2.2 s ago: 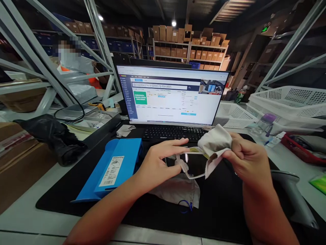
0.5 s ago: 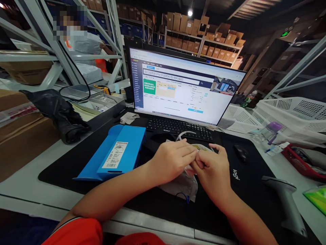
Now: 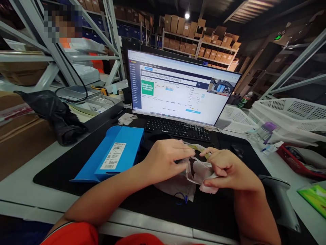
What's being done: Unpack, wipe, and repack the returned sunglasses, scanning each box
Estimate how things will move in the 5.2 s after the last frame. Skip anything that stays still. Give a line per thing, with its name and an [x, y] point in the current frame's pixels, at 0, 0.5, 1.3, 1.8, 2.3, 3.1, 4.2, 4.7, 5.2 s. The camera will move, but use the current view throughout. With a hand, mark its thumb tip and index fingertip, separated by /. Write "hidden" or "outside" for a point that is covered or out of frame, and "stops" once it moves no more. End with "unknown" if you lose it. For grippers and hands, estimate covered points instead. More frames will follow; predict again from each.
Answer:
clear-framed sunglasses: [194, 169] [195, 169] [195, 136] [186, 134] [191, 138] [192, 141] [194, 145] [198, 143] [200, 149]
light grey cleaning cloth: [206, 177] [203, 172] [203, 155] [203, 145] [197, 144] [190, 149] [190, 154] [197, 152] [207, 145]
left hand: [188, 159]/[197, 158] [186, 157]/[196, 156] [191, 146]/[187, 134] [185, 145]/[184, 137] [190, 152]/[183, 152] [192, 156]/[182, 156] [193, 160]/[187, 160] [194, 159]/[191, 154] [195, 158]/[197, 153]

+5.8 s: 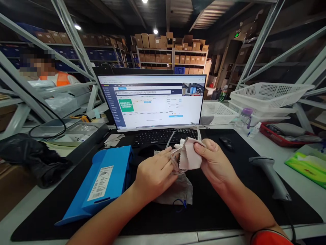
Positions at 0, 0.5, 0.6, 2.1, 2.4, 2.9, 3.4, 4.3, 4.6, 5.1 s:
clear-framed sunglasses: [181, 151] [180, 152] [179, 153] [183, 164] [184, 168] [182, 172] [184, 178] [178, 176] [181, 176] [177, 158]
light grey cleaning cloth: [190, 154] [173, 162] [174, 163] [220, 150] [195, 156] [187, 183] [193, 178] [185, 178] [189, 183] [208, 141]
left hand: [177, 166]/[178, 158] [175, 165]/[173, 153] [177, 166]/[173, 156] [170, 174]/[175, 166] [172, 177]/[176, 170] [173, 177]/[172, 178] [176, 178]/[176, 180] [172, 176]/[171, 177] [176, 175]/[175, 177] [166, 165]/[162, 167]
right hand: [194, 144]/[211, 154] [177, 163]/[192, 179] [176, 162]/[194, 175] [222, 156]/[250, 163] [196, 166]/[218, 166] [183, 174]/[204, 169] [192, 179]/[206, 163] [182, 181]/[200, 165] [179, 181]/[197, 171] [206, 127]/[207, 129]

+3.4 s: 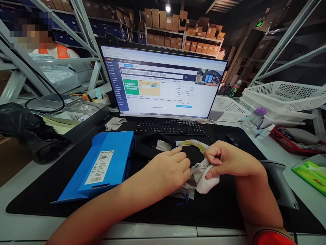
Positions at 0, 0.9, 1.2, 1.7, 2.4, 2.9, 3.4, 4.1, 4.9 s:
clear-framed sunglasses: [193, 174] [186, 171] [189, 172] [188, 152] [172, 129] [180, 146] [182, 145] [177, 140] [181, 136]
light grey cleaning cloth: [205, 177] [195, 175] [201, 181] [221, 137] [207, 141] [188, 142] [185, 155] [207, 135] [196, 154]
left hand: [183, 172]/[183, 174] [180, 170]/[178, 172] [185, 170]/[182, 171] [175, 158]/[170, 160] [169, 145]/[170, 143] [183, 148]/[184, 148] [185, 151]/[186, 149] [177, 148]/[177, 146] [180, 150]/[171, 150]
right hand: [204, 177]/[222, 162] [192, 178]/[213, 163] [190, 177]/[211, 169] [222, 122]/[221, 124] [207, 137]/[209, 137] [187, 142]/[188, 141] [188, 146]/[179, 142] [221, 120]/[218, 128] [206, 152]/[195, 143]

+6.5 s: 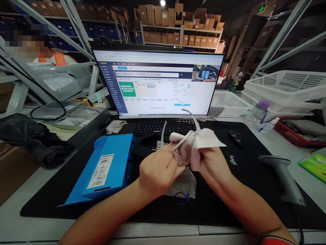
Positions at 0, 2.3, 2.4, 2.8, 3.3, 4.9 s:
clear-framed sunglasses: [183, 145] [182, 141] [184, 145] [190, 159] [189, 174] [186, 166]
light grey cleaning cloth: hidden [228, 137] [226, 139] [217, 145] [192, 161] [203, 165]
left hand: [187, 163]/[181, 154] [172, 153]/[176, 148] [174, 155]/[177, 151] [178, 169]/[180, 162] [183, 170]/[183, 168] [179, 170]/[181, 163]

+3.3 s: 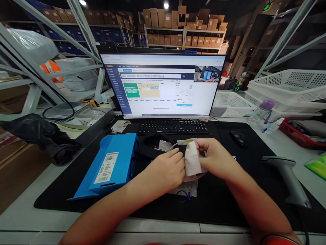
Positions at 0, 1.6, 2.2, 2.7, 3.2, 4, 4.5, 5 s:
clear-framed sunglasses: [190, 171] [186, 163] [168, 129] [180, 136] [185, 142] [181, 139] [185, 142] [184, 138]
light grey cleaning cloth: [193, 159] [203, 162] [208, 129] [186, 154] [197, 149] [187, 147] [197, 148] [187, 152]
left hand: [184, 168]/[184, 166] [180, 167]/[181, 161] [165, 142]/[161, 144] [176, 154]/[173, 160] [186, 164]/[182, 157] [183, 156]/[177, 159] [190, 163]/[186, 158] [186, 163]/[183, 160]
right hand: [195, 162]/[195, 160] [200, 164]/[214, 164] [200, 132]/[200, 132] [186, 159]/[197, 160] [191, 144]/[201, 142] [182, 147]/[193, 148] [196, 135]/[202, 136] [182, 154]/[191, 152]

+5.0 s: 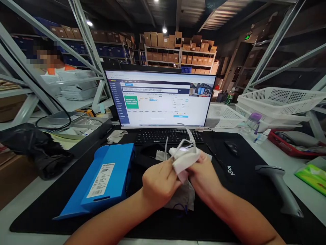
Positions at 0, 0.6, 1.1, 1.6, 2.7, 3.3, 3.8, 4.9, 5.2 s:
clear-framed sunglasses: [181, 148] [179, 149] [180, 151] [182, 155] [179, 146] [180, 146] [170, 157] [178, 165] [171, 157]
light grey cleaning cloth: [184, 161] [183, 165] [189, 157] [194, 157] [181, 163] [191, 156] [180, 158] [188, 162] [179, 172]
left hand: [183, 172]/[181, 170] [179, 168]/[172, 175] [181, 168]/[175, 171] [186, 172]/[182, 169] [180, 165]/[171, 171] [167, 161]/[179, 143] [166, 158]/[172, 138] [171, 160]/[175, 153] [177, 166]/[181, 160]
right hand: [180, 163]/[188, 161] [173, 172]/[182, 176] [185, 154]/[191, 156] [194, 148]/[195, 146] [177, 168]/[192, 181] [189, 160]/[205, 161] [184, 160]/[193, 163] [192, 168]/[202, 162] [186, 170]/[198, 167]

